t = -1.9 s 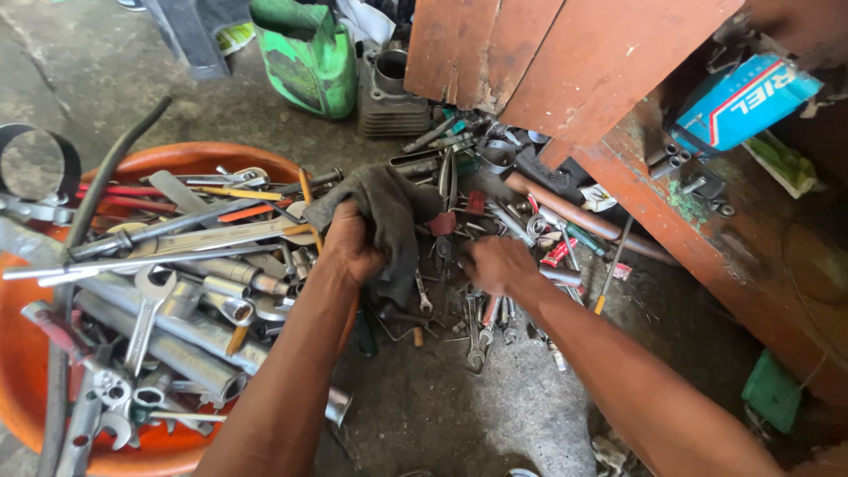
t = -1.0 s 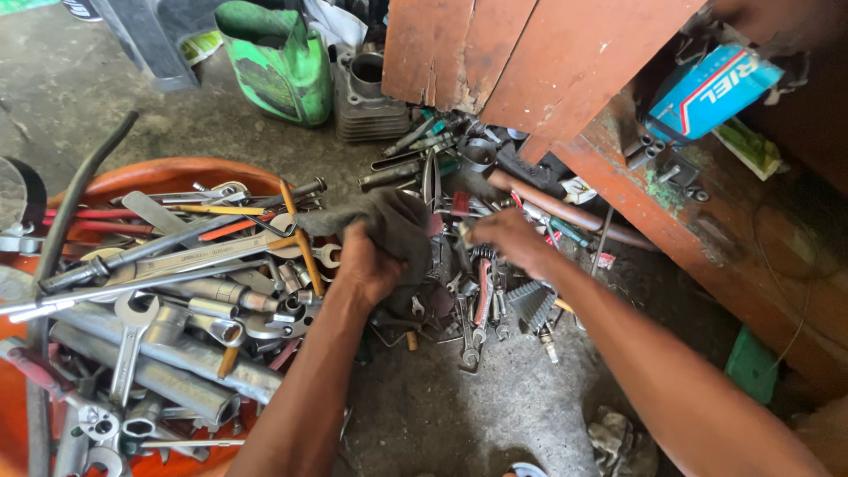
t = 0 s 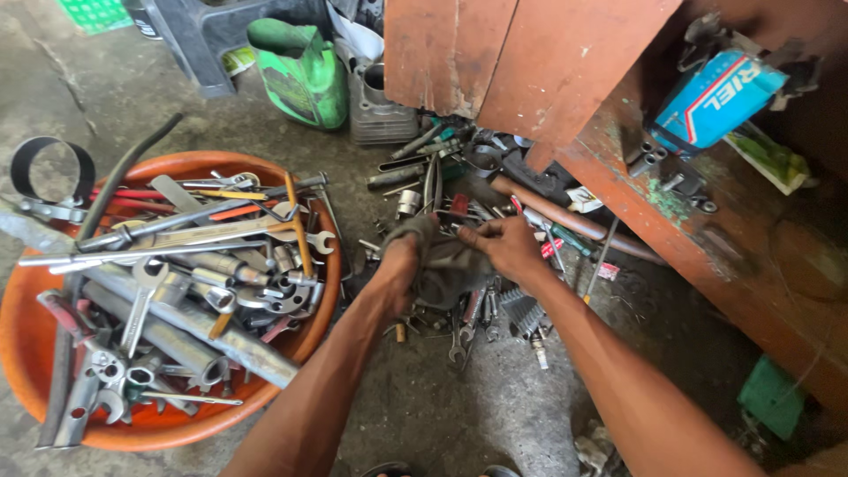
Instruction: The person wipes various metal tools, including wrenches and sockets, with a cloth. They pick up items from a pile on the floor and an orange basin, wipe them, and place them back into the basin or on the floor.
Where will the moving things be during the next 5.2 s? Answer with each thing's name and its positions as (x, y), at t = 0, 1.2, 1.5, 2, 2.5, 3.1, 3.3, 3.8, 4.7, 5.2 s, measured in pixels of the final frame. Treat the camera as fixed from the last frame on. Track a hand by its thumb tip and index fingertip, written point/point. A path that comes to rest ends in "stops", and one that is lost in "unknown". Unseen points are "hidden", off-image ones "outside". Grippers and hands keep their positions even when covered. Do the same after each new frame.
dark grey cloth: (440, 262) (434, 265) (417, 259) (420, 267) (416, 272) (410, 272) (408, 277) (419, 279) (402, 261) (400, 245)
small chrome socket: hidden hidden hidden (411, 239) (411, 240) (418, 248) (421, 251) (427, 258) (445, 250) (435, 262)
left hand: (423, 221)/(448, 224) (418, 215)/(432, 219) (409, 225)/(421, 219) (405, 227)/(420, 220) (402, 241)/(409, 235) (392, 243)/(405, 243) (399, 248)/(406, 248) (410, 247)/(423, 250) (358, 231)/(385, 223) (388, 238)/(415, 227)
right hand: (462, 233)/(473, 246) (461, 241)/(452, 242) (443, 241)/(438, 246) (446, 239)/(448, 225) (428, 255)/(420, 238) (418, 241)/(408, 248) (408, 260)/(413, 249) (438, 251)/(437, 242) (453, 250)/(451, 246) (438, 255)/(444, 255)

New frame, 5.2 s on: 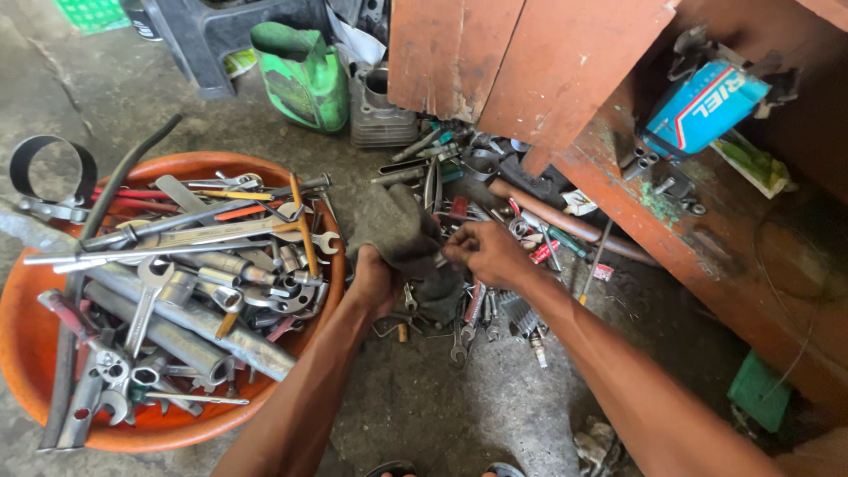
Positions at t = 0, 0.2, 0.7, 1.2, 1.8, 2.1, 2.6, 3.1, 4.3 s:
dark grey cloth: (408, 241) (403, 241) (425, 239) (414, 248) (415, 247) (414, 245) (411, 237) (375, 266) (280, 196)
small chrome socket: (441, 258) (444, 251) (466, 253) (455, 228) (452, 221) (453, 236) (457, 251) (426, 227) hidden
left hand: (397, 233)/(423, 223) (387, 233)/(419, 228) (397, 233)/(435, 220) (346, 224)/(381, 209) (376, 218)/(407, 203) (378, 217)/(405, 208) (405, 229)/(424, 222) (323, 230)/(369, 212) (233, 173)/(268, 145)
right hand: (444, 251)/(450, 252) (447, 241)/(452, 258) (464, 239)/(462, 261) (459, 238)/(459, 227) (459, 226)/(464, 218) (456, 245)/(451, 224) (456, 236)/(450, 245) (433, 204)/(423, 228) (397, 239)/(399, 224)

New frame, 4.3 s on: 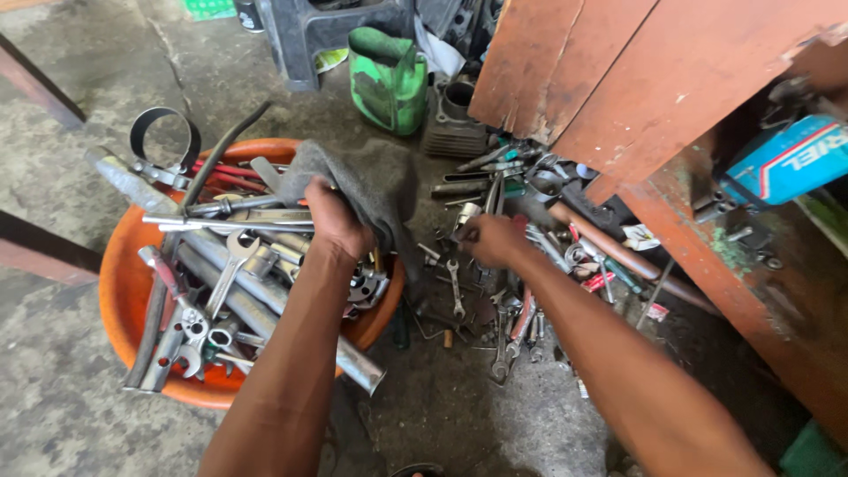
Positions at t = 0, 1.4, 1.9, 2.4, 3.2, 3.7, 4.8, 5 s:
dark grey cloth: (368, 192) (506, 265) (524, 266) (515, 262) (509, 262) (495, 266) (506, 277) (512, 271)
short chrome socket: hidden (555, 224) hidden hidden hidden hidden hidden (529, 229)
left hand: (332, 165)/(366, 144) (498, 223)/(530, 225) (524, 249)/(538, 241) (504, 224)/(530, 235) (502, 262)/(515, 249) (486, 253)/(490, 247) (498, 244)/(508, 258) (496, 237)/(522, 244)
right hand: (462, 249)/(465, 235) (565, 240)/(557, 231) (572, 259)/(560, 250) (571, 214)/(541, 216) (571, 231)/(568, 223) (546, 218)/(539, 211) (524, 224)/(522, 234) (524, 231)/(522, 226)

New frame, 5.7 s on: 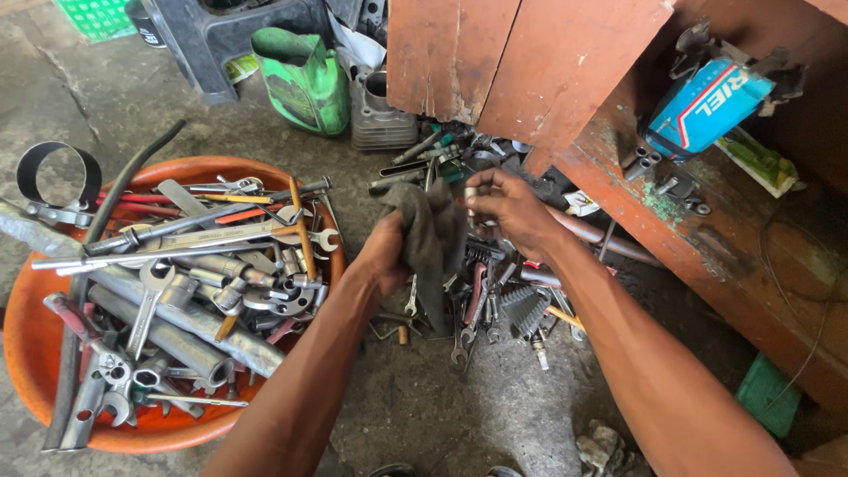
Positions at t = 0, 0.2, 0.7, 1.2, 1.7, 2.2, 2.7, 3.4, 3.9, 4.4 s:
dark grey cloth: (432, 238) (432, 237) (426, 237) (424, 229) (432, 221) (421, 229) (400, 235) (409, 229) (423, 232) (432, 230)
short chrome socket: (470, 197) (462, 202) (452, 221) (451, 232) (452, 233) (453, 234) hidden hidden (461, 232) (452, 220)
left hand: (416, 208)/(441, 209) (423, 208)/(439, 209) (399, 202)/(417, 190) (408, 210)/(421, 200) (438, 220)/(443, 209) (399, 205)/(427, 199) (367, 202)/(398, 192) (377, 203)/(407, 189) (411, 218)/(430, 206) (427, 214)/(435, 190)
right hand: (470, 200)/(470, 191) (465, 211)/(464, 193) (462, 228)/(457, 213) (455, 219)/(456, 230) (465, 226)/(458, 247) (450, 198)/(464, 225) (477, 189)/(481, 215) (476, 183)/(487, 206) (463, 195)/(473, 212) (459, 199)/(470, 217)

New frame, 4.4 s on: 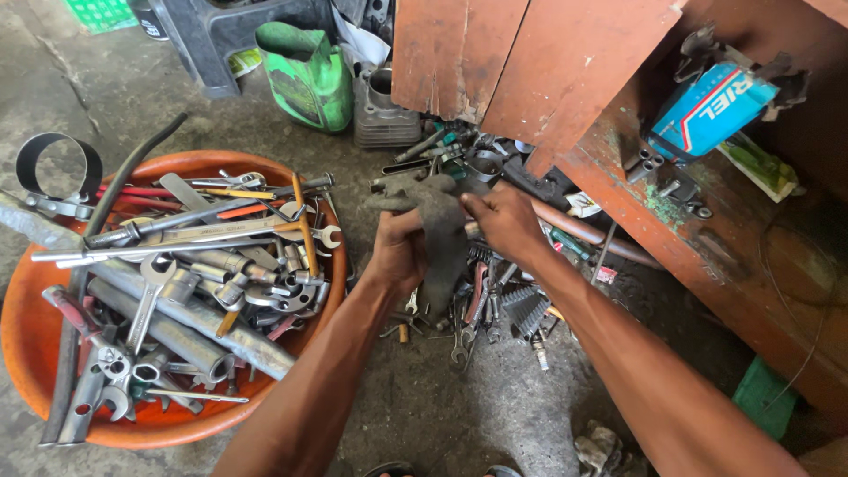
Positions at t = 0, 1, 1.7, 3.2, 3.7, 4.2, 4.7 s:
dark grey cloth: (437, 228) (433, 258) (404, 237) (403, 244) (431, 264) (425, 260) (439, 238)
short chrome socket: (457, 218) (440, 196) hidden hidden hidden hidden hidden
slim chrome socket: hidden hidden hidden (468, 206) (420, 240) (410, 244) (411, 233)
left hand: (433, 212)/(441, 188) (413, 217)/(441, 217) (372, 200)/(411, 198) (382, 212)/(411, 211) (406, 224)/(421, 219) (400, 236)/(410, 228) (402, 236)/(410, 228)
right hand: (464, 198)/(475, 215) (435, 163)/(451, 189) (484, 232)/(489, 227) (470, 212)/(473, 213) (443, 225)/(439, 234) (422, 216)/(421, 222) (459, 186)/(449, 198)

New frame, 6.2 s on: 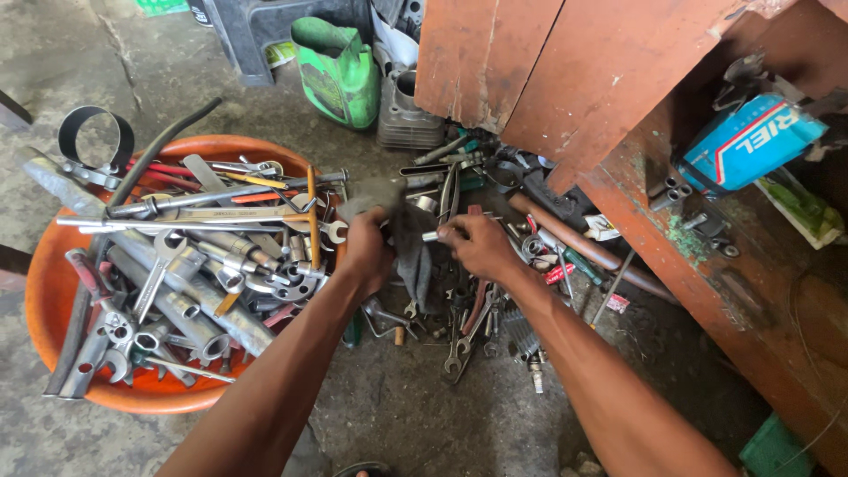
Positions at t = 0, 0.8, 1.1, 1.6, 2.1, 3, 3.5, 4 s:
dark grey cloth: (401, 241) (402, 265) (370, 221) (335, 192) (341, 193) (390, 239) (415, 243) (420, 251)
large chrome socket: (427, 205) (427, 205) (427, 205) (427, 205) (411, 204) (396, 215) (410, 209) (430, 207)
left hand: (386, 210)/(401, 209) (378, 226)/(402, 223) (323, 179)/(356, 168) (288, 155)/(336, 142) (308, 159)/(351, 149) (382, 196)/(411, 196) (393, 203)/(415, 199) (417, 238)/(426, 229)
right hand: (441, 228)/(444, 239) (377, 181)/(390, 185) (451, 235)/(460, 232) (422, 229)/(436, 218) (418, 222)/(425, 202) (417, 214)/(414, 176) (438, 199)/(437, 203) (437, 190)/(430, 193)

